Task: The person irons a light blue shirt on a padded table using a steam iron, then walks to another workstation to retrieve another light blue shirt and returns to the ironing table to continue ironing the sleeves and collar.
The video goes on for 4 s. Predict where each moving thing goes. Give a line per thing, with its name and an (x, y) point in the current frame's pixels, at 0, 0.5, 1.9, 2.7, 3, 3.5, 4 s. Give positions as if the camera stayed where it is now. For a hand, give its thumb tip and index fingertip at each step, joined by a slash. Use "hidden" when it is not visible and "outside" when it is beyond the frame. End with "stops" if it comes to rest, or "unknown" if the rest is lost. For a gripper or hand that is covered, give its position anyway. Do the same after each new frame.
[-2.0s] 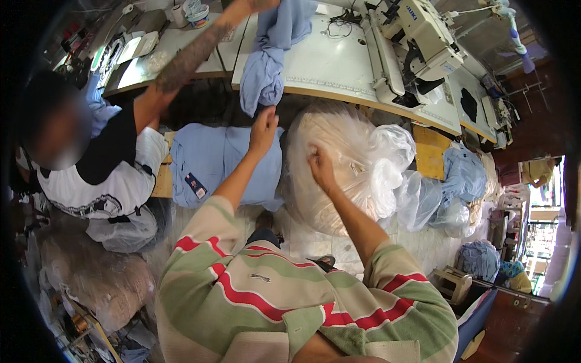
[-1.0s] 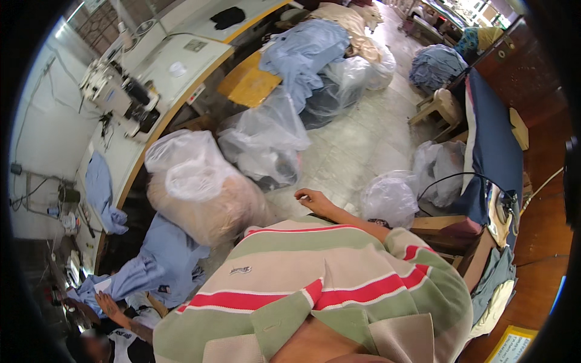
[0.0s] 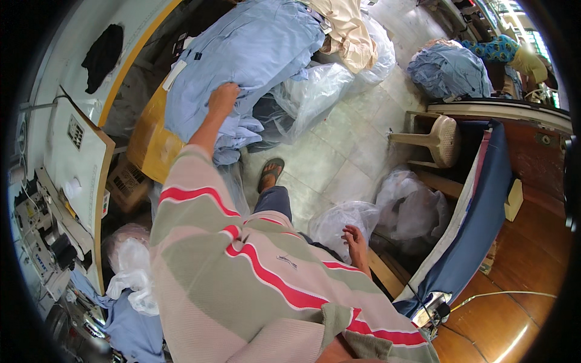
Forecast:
light blue shirt: (241, 59) (235, 24) (531, 233) (475, 217) (481, 220) (479, 222) (478, 224)
left hand: (238, 93)/(236, 88) outside (546, 199)/(549, 198) (488, 184)/(490, 184) (486, 202)/(489, 204) (480, 211)/(482, 211) (482, 209)/(479, 205)
right hand: (346, 233)/(346, 226) (364, 156)/(363, 145) (524, 303)/(522, 306) (464, 252)/(466, 253) (472, 237)/(476, 237) (487, 240)/(485, 239) (520, 203)/(522, 199)

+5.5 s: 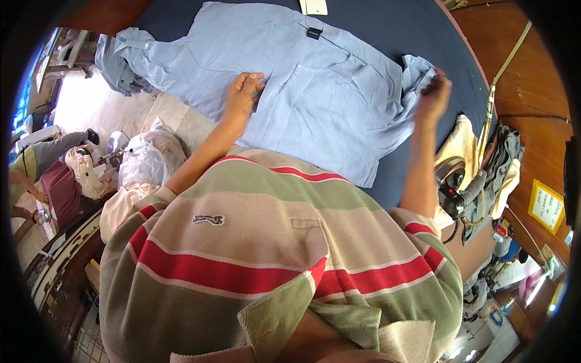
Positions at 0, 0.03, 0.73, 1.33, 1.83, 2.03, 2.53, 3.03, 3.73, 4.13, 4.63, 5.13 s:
light blue shirt: (286, 89) (287, 89) (278, 89) (291, 89) (291, 80) (297, 82) (296, 82) (298, 94) (293, 101) (291, 101) (298, 91) (294, 85)
black thread snips: (438, 76) (419, 72) (308, 74) (321, 99) (307, 92) (306, 95) (313, 108) (313, 119) (316, 101) (311, 103) (425, 86) (445, 93)
left hand: (253, 73)/(263, 77) (253, 73)/(262, 77) (267, 75)/(273, 83) (279, 103)/(276, 95) (293, 88)/(288, 96) (296, 86)/(290, 94) (293, 83)/(289, 93) (296, 88)/(294, 95) (316, 87)/(305, 91) (314, 85)/(303, 89) (244, 42)/(245, 54) (285, 85)/(285, 79)
right hand: (440, 81)/(434, 73) (427, 75)/(417, 67) (305, 78)/(302, 77) (316, 102)/(308, 92) (311, 101)/(314, 97) (313, 99)/(321, 96) (307, 112)/(299, 94) (312, 119)/(309, 112) (320, 109)/(327, 109) (311, 107)/(319, 108) (424, 91)/(425, 91) (448, 77)/(459, 73)

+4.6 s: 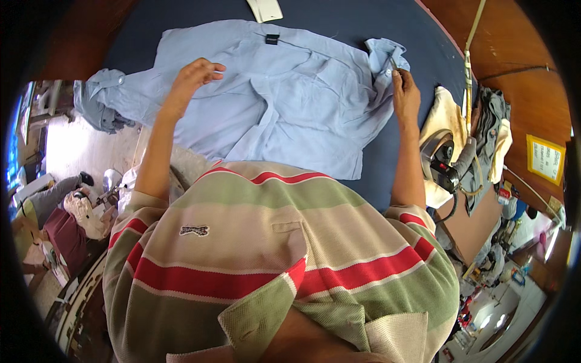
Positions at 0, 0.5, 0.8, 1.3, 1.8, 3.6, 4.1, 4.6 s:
light blue shirt: (268, 100) (264, 95) (263, 96) (263, 96) (263, 96) outside (231, 37) (240, 27)
black thread snips: (395, 67) (417, 70) (429, 71) (424, 66) (430, 56) (432, 76) stops
left hand: (206, 64)/(211, 75) (255, 96)/(254, 91) (227, 70)/(224, 75) (243, 86)/(236, 87) (119, 78)/(117, 73) unknown
right hand: (395, 73)/(397, 71) (418, 53)/(428, 46) (392, 57)/(394, 51) (418, 69)/(423, 69) (431, 66)/(430, 60) unknown

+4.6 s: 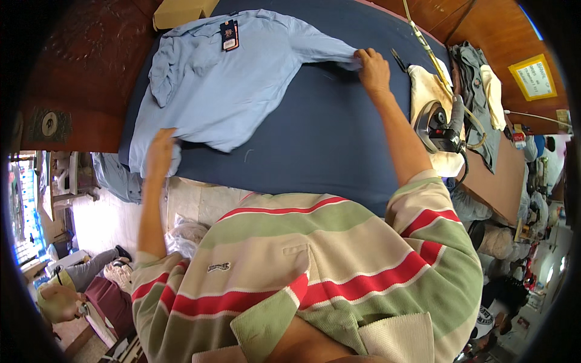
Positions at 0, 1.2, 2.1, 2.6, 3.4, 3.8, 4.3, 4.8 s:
light blue shirt: (227, 82) (240, 84) (235, 87) (242, 94) (241, 92) (226, 88) (224, 96) (224, 96)
left hand: (172, 142)/(175, 131) (301, 69)/(306, 61) (294, 79)/(301, 74) (284, 41)/(280, 34) (279, 36)/(279, 27) (300, 66)/(301, 48) (310, 105)/(312, 82) (303, 117)/(302, 95)
right hand: (363, 65)/(356, 57) (346, 93)/(353, 86) (352, 95)/(350, 94) (340, 89)/(346, 75) (339, 89)/(344, 74) (339, 87)/(344, 73) (335, 93)/(346, 78) (447, 114)/(464, 113)

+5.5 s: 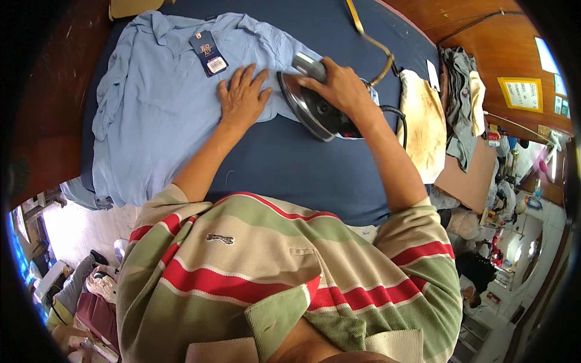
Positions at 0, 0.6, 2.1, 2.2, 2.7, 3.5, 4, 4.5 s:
light blue shirt: (182, 100) (182, 100) (216, 97) (220, 95) (220, 95) (225, 100) (221, 103) (221, 103)
steam iron: (318, 104) (322, 83) (304, 62) (310, 72) (343, 101) (305, 83) (331, 91) (344, 108)
left hand: (266, 91)/(264, 70) (278, 61)/(275, 42) (274, 25)/(266, 22) (284, 24)/(278, 20) (279, 44)/(287, 34) (288, 33)/(281, 29) (280, 47)/(289, 33) (273, 47)/(283, 34)
right hand: (307, 79)/(328, 69) (312, 51)/(331, 53) (297, 25)/(316, 30) (305, 35)/(324, 40) (346, 70)/(358, 79) (298, 51)/(318, 56) (331, 56)/(347, 60) (348, 83)/(362, 87)

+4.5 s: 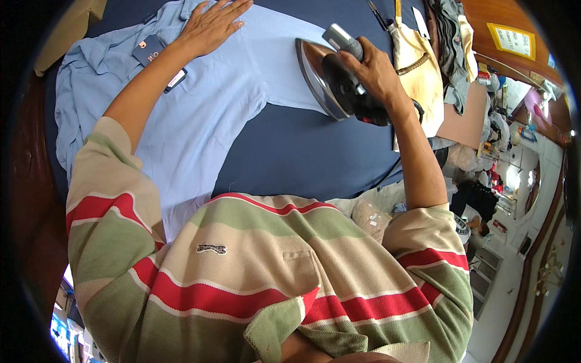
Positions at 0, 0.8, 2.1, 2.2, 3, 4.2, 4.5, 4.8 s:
light blue shirt: (195, 104) (165, 111) (307, 253) (307, 253) (135, 230) outside (152, 90) (151, 103)
steam iron: (338, 80) (294, 81) (428, 103) (428, 102) hidden (433, 104) stops
left hand: (236, 25)/(244, 6) (241, 121)/(249, 114) (429, 311)/(451, 301) (427, 310)/(449, 301) (130, 206)/(98, 215) unknown
right hand: (341, 54)/(355, 53) (277, 48)/(297, 33) (431, 81)/(431, 68) (431, 78)/(431, 66) (110, 135)/(84, 142) unknown

